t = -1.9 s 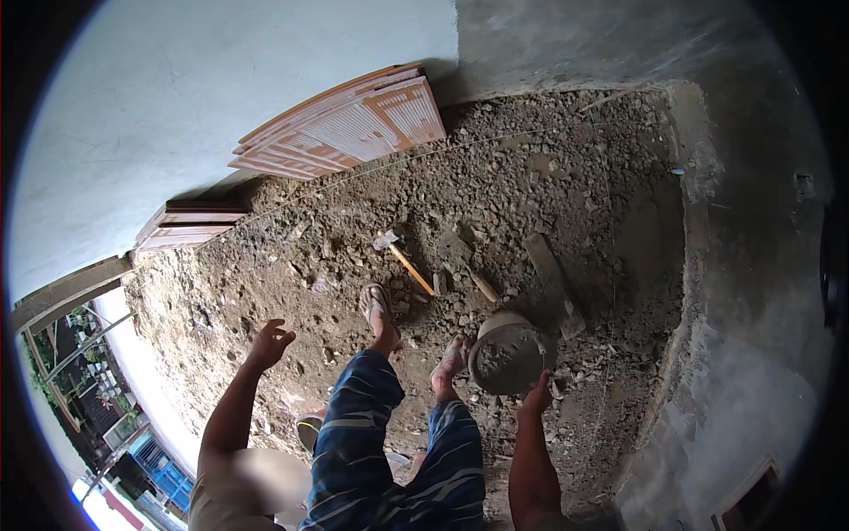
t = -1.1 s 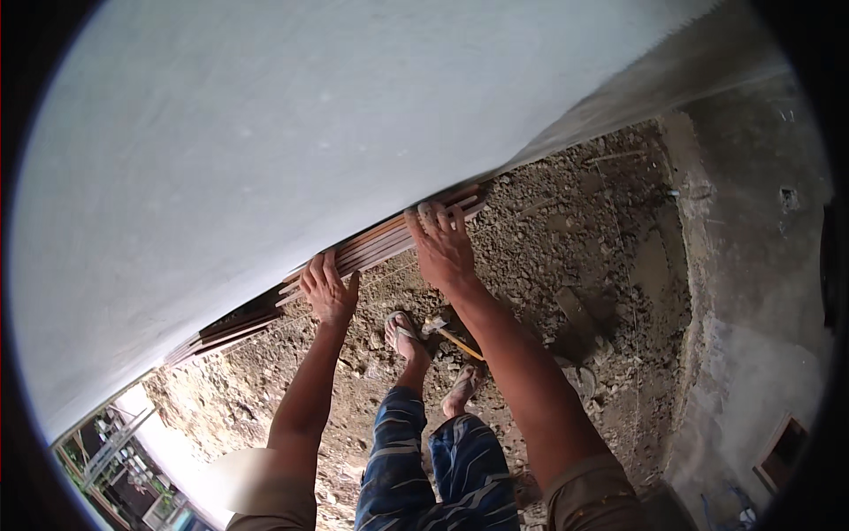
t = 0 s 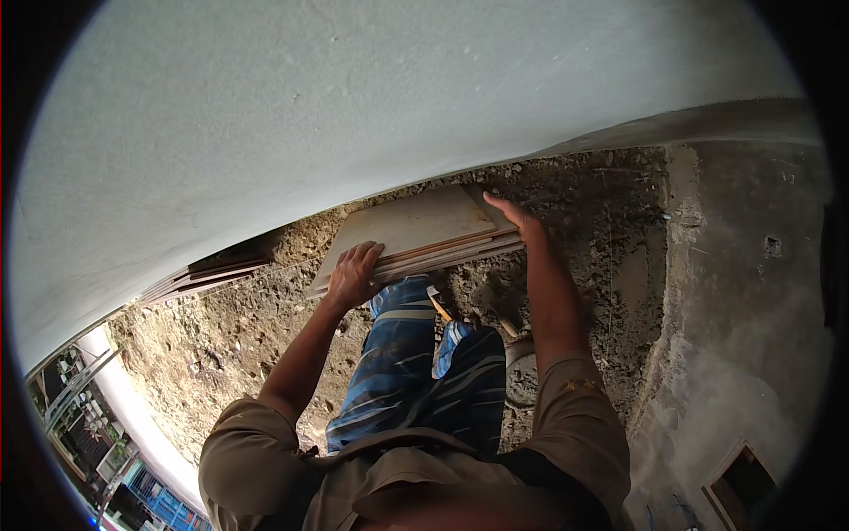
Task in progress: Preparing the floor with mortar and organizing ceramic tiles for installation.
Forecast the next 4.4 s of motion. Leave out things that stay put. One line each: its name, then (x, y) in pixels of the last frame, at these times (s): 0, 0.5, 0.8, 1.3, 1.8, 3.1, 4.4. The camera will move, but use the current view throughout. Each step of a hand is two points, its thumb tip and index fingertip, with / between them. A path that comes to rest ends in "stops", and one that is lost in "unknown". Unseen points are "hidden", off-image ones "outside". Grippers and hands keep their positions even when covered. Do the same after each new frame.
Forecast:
stack of ceramic tiles: (418, 239) (408, 242) (405, 247) (402, 252) (379, 356) (224, 334) (242, 345)
left hand: (383, 284)/(380, 248) (330, 247)/(338, 257) (329, 241)/(339, 252) (318, 261)/(337, 263) (307, 354)/(305, 359) (177, 331)/(185, 329) (199, 362)/(206, 363)
right hand: (484, 194)/(497, 201) (471, 208)/(473, 210) (460, 215)/(464, 220) (454, 233)/(458, 241) (453, 377)/(466, 378) (231, 317)/(253, 320) (234, 334)/(265, 324)

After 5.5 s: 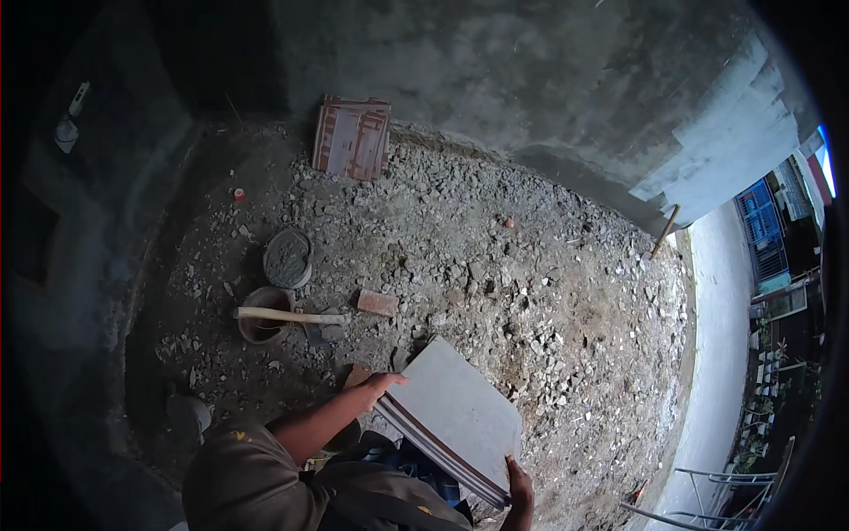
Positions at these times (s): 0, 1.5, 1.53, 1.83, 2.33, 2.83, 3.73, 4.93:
stack of ceramic tiles: (451, 418) (324, 172) (324, 172) (335, 152) (341, 142) (336, 147) hidden hidden
left hand: (406, 381)/(401, 382) (290, 153)/(289, 163) (290, 154)/(289, 163) (299, 131)/(301, 143) (318, 114)/(316, 128) (324, 165)/(311, 180) (278, 193)/(294, 202) (187, 399)/(197, 396)
right hand: (509, 458)/(504, 462) (366, 170)/(369, 184) (367, 170)/(370, 184) (376, 155)/(374, 166) (390, 133)/(393, 146) (418, 169)/(424, 175) (239, 147)/(241, 150) (151, 377)/(158, 371)

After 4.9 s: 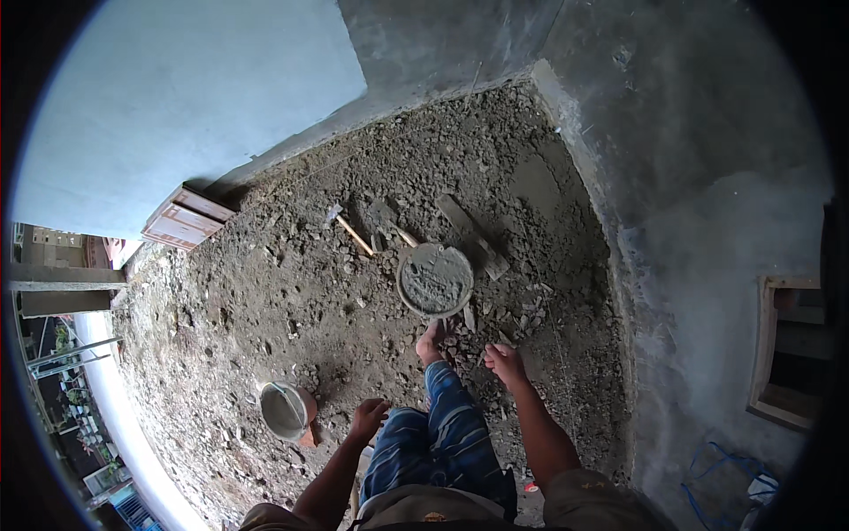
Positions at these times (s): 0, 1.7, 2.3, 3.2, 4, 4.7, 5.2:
dirty white mortar bucket: (435, 280) (410, 169) (406, 164) (471, 135) (339, 151) (263, 257) (261, 224)
left hand: (386, 404)/(385, 404) (388, 149)/(383, 141) (380, 144)/(383, 136) (461, 106)/(465, 107) (281, 158)/(310, 147) (253, 294)/(249, 290) (230, 243)/(214, 247)
right hand: (487, 345)/(487, 348) (444, 171)/(440, 187) (436, 179)/(436, 192) (490, 173)/(480, 179) (381, 160)/(382, 150) (389, 207)/(394, 196) (420, 260)/(428, 245)

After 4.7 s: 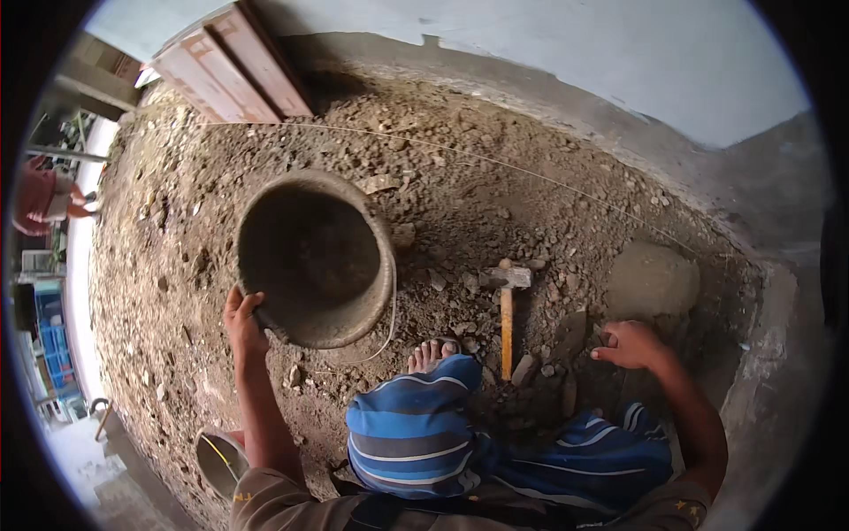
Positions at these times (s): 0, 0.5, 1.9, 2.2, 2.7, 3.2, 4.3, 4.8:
wooden-handled trowel: (570, 361) (544, 352) (694, 283) (684, 318) (696, 290) (666, 315) (690, 276) (694, 264)
left hand: (258, 302)/(254, 289) (256, 196)/(217, 178) (500, 252)/(502, 217) (489, 278)/(491, 244) (606, 329)/(630, 289) (556, 397)/(579, 348) (556, 192)/(562, 168) (550, 179)/(541, 174)
right hand: (599, 349)/(610, 328) (550, 411)/(568, 392) (691, 297)/(687, 318) (682, 352)/(683, 365) (701, 302)/(689, 319) (681, 360)/(681, 369) (693, 299)/(692, 318) (697, 286)/(688, 311)

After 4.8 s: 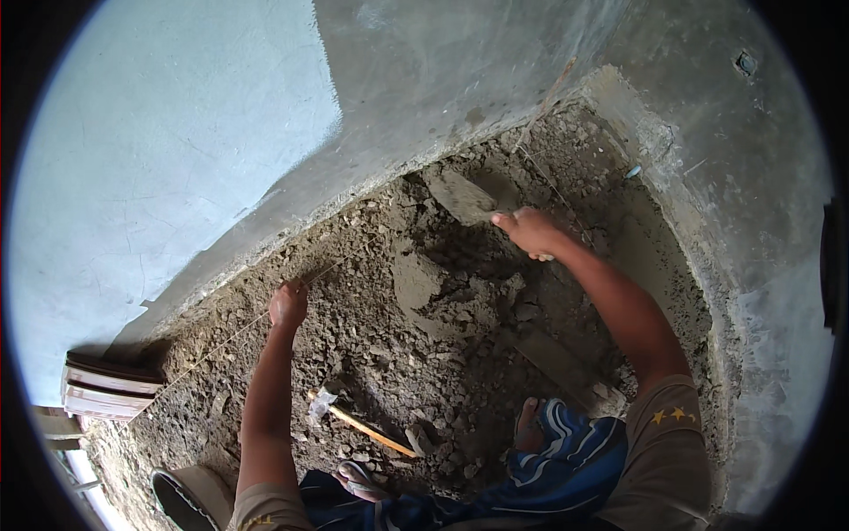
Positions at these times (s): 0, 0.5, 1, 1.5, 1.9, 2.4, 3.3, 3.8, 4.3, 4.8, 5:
wooden-handled trowel: (476, 204) (475, 190) (521, 276) (535, 223) (454, 291) (434, 238) (491, 305) (503, 253) (451, 332) (435, 352) (502, 327)
left hand: (306, 287)/(301, 288) (305, 288)/(302, 290) (298, 289)/(296, 288) (310, 326)/(299, 300) (309, 315)/(300, 300) (298, 286)/(296, 288) (310, 318)/(298, 297) (314, 326)/(299, 299) (307, 317)/(292, 294) (300, 327)/(287, 304) (306, 323)/(293, 300)
right hand: (494, 220)/(518, 243) (483, 205)/(497, 209) (555, 327)/(577, 329) (543, 249)/(560, 256) (497, 324)/(521, 316) (459, 257)/(483, 260) (515, 343)/(541, 342) (522, 270)/(543, 291) (460, 345)/(485, 344) (472, 361)/(490, 386) (529, 376)/(545, 371)

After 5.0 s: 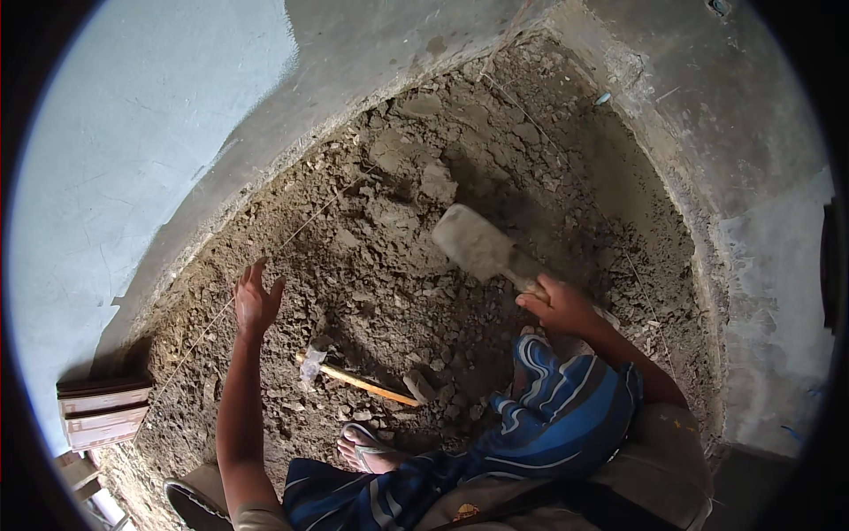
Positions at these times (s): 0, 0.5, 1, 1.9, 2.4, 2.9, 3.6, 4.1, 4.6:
wooden-handled trowel: (488, 254) (422, 275) (549, 167) (536, 205) (477, 187) (500, 193) (431, 160) (396, 192) (443, 122)
left hand: (281, 282)/(264, 261) (282, 282)/(263, 257) (305, 280)/(291, 248) (367, 286)/(360, 249) (430, 468)/(412, 412) (421, 511)/(401, 463) (436, 503)/(403, 451) (451, 529)/(425, 475) (437, 506)/(402, 447)
right hand: (524, 302)/(539, 296) (422, 303)/(436, 292) (553, 205)/(567, 195) (551, 210)/(560, 237) (504, 189)/(517, 215) (518, 199)/(523, 229) (457, 171)/(475, 174) (408, 184)/(429, 212) (447, 135)/(466, 155)

